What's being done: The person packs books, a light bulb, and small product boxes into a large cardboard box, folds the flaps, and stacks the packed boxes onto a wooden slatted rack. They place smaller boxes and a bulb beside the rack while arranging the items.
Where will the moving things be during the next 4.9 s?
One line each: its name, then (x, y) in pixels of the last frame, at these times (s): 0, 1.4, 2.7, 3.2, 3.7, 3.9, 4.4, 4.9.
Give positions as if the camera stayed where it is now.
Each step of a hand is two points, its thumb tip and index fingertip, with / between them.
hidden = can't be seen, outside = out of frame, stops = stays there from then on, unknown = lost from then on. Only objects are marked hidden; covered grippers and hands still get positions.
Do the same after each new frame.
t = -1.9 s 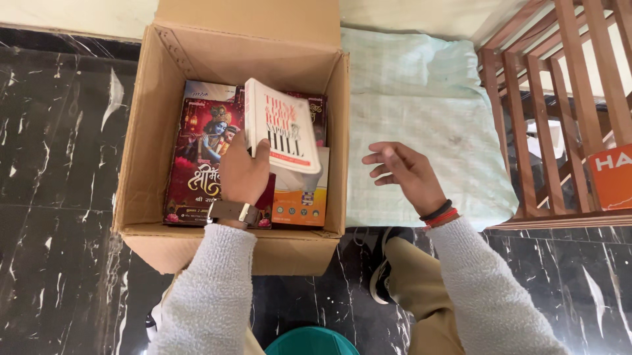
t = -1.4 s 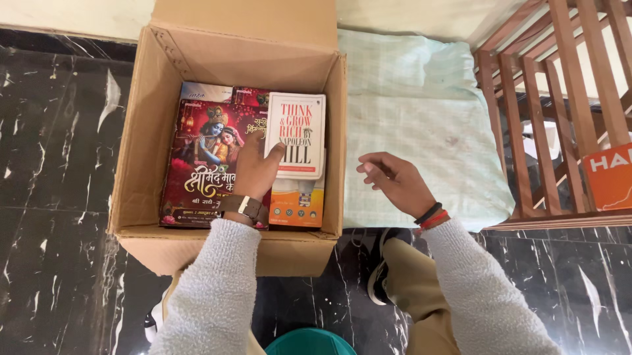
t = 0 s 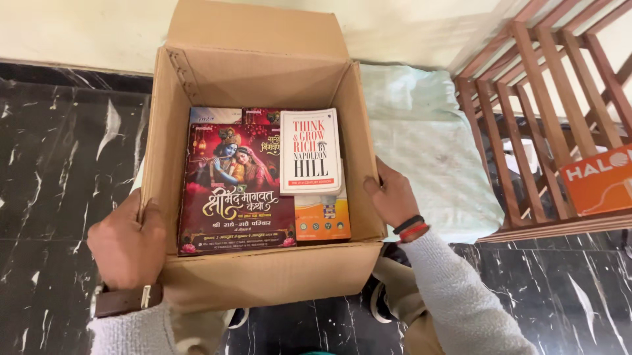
white Think & Grow Rich book: (310, 151) (376, 169) stops
large blue Microtek cardboard box: (263, 173) (334, 175) (342, 177) (339, 186) (342, 184) (340, 183) (334, 179) (338, 176)
left hand: (152, 198)/(150, 193) (270, 218)/(234, 198) (316, 219)/(298, 198) (322, 234)/(312, 217) (321, 230)/(312, 213) (315, 229)/(308, 211) (305, 222)/(302, 205) (306, 222)/(304, 206)
right hand: (370, 177)/(368, 150) (410, 224)/(420, 209) (418, 139)/(414, 130) (409, 91)/(402, 89) (447, 112)/(411, 119) (416, 170)/(408, 164) (433, 229)/(410, 236) (509, 259)/(465, 234)

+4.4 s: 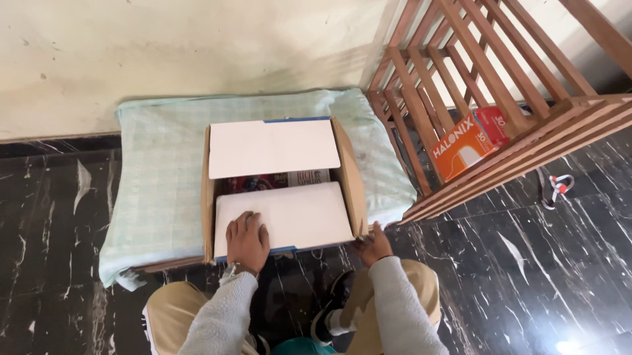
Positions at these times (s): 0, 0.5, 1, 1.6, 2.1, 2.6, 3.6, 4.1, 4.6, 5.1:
large blue Microtek cardboard box: (282, 187) (283, 184) (285, 177) (286, 176) (289, 176) (287, 180) (274, 170) (272, 139) (340, 100) (351, 98)
left hand: (263, 227)/(258, 214) (263, 227)/(260, 215) (252, 237)/(250, 230) (205, 241)/(216, 241) (216, 223)/(223, 224) (230, 235)/(218, 228) (206, 212)/(199, 204) (190, 182)/(187, 170) (254, 91)/(256, 76) (277, 77)/(264, 66)
right hand: (374, 213)/(359, 223) (430, 224)/(397, 212) (332, 204)/(342, 186) (335, 202)/(343, 185) (337, 201)/(344, 182) (351, 237)/(360, 199) (347, 196)/(332, 198) (362, 176)/(345, 175) (372, 200)/(384, 188) (394, 188)/(386, 177)

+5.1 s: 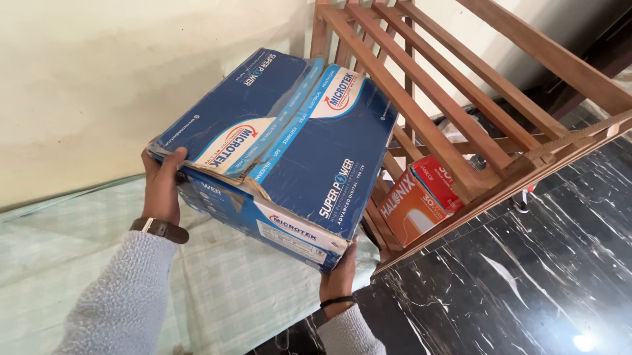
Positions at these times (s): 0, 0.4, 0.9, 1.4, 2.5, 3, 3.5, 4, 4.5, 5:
large blue Microtek cardboard box: (281, 153) (283, 157) (305, 146) (332, 126) (365, 106) (366, 103) (369, 100) (365, 125) stops
left hand: (179, 152)/(164, 139) (184, 166)/(171, 153) (221, 134)/(187, 115) (303, 141)/(268, 110) (333, 118)/(302, 98) (363, 161)/(314, 122) (366, 159)/(322, 113) (271, 251)/(259, 226) (187, 303)/(174, 288) (190, 281)/(182, 272)
right hand: (357, 242)/(347, 228) (369, 243)/(351, 225) (351, 241)/(330, 231) (347, 224)/(340, 210) (361, 222)/(346, 202) (383, 232)/(366, 224) (376, 231)/(361, 225) (318, 226)/(304, 228) (254, 259)/(257, 253) (259, 289)/(265, 269)

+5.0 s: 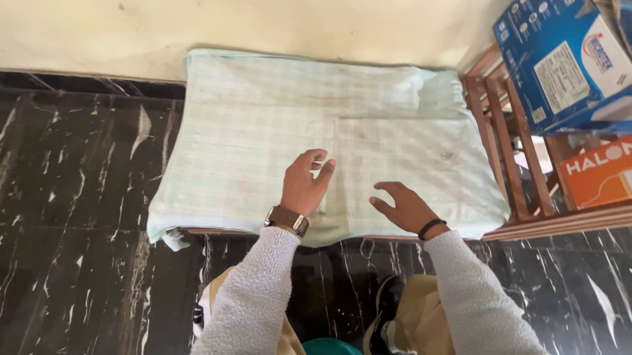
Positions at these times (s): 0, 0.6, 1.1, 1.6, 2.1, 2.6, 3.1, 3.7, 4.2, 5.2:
orange-red Halonix bulb box: (600, 174) (600, 174) (619, 165) (572, 159) (386, 182) (358, 177) (362, 180) (365, 183) (363, 181) (355, 182)
left hand: (332, 163)/(324, 154) (322, 168)/(316, 160) (332, 170)/(326, 161) (341, 177)/(336, 168) (332, 180)/(325, 169) (327, 171)/(322, 159) (332, 178)/(332, 165) (335, 168)/(335, 162) (345, 172)/(333, 151) (351, 200)/(328, 148)
right hand: (372, 200)/(377, 188) (408, 192)/(411, 183) (625, 158)/outside (570, 163)/(579, 164) (391, 194)/(394, 190) (366, 193)/(378, 176) (386, 175)/(388, 169) (399, 162)/(384, 161) (385, 167)/(385, 147) (364, 184)/(372, 152)

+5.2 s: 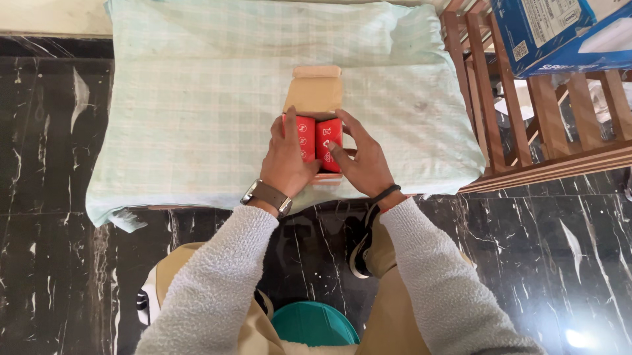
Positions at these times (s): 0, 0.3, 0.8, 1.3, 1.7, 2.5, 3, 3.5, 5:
orange-red Halonix bulb box: (318, 144) (320, 143) (318, 150) (319, 151) (322, 152) (333, 151) (335, 151) (326, 146) (345, 173)
left hand: (319, 164)/(289, 107) (323, 152)/(285, 104) (290, 138)/(281, 119) (294, 149)/(263, 118) (303, 160)/(296, 155) (320, 160)/(310, 153) (323, 161)/(311, 130) (302, 153)/(287, 118) (325, 170)/(339, 143)
right hand: (331, 146)/(338, 109) (332, 143)/(342, 111) (322, 151)/(347, 111) (318, 147)/(342, 111) (312, 158)/(346, 111) (338, 155)/(352, 107) (343, 158)/(356, 108) (382, 121)/(373, 98) (328, 175)/(323, 169)

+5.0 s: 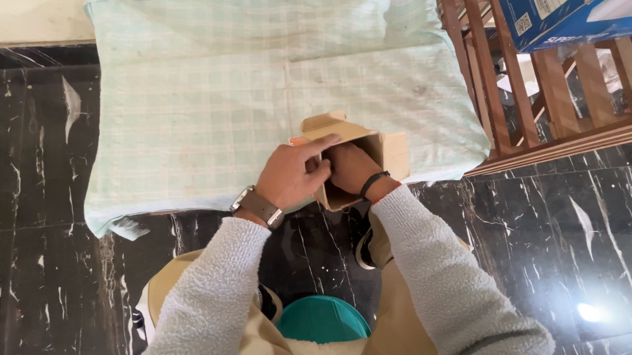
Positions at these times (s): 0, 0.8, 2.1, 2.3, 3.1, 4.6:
orange-red Halonix bulb box: (346, 166) (341, 163) (304, 153) (303, 152) (320, 156) (320, 148)
white light bulb: hidden hidden (449, 144) (444, 146) (447, 158) (447, 158)
left hand: (325, 164)/(337, 136) (320, 164)/(333, 134) (277, 146)/(276, 121) (276, 146)/(273, 121) (292, 146)/(286, 111) (295, 142)/(288, 122)
right hand: (329, 168)/(323, 162) (316, 171)/(312, 164) (445, 136)/(449, 138) (444, 145)/(462, 144) (420, 89)/(413, 87) (313, 172)/(304, 146)

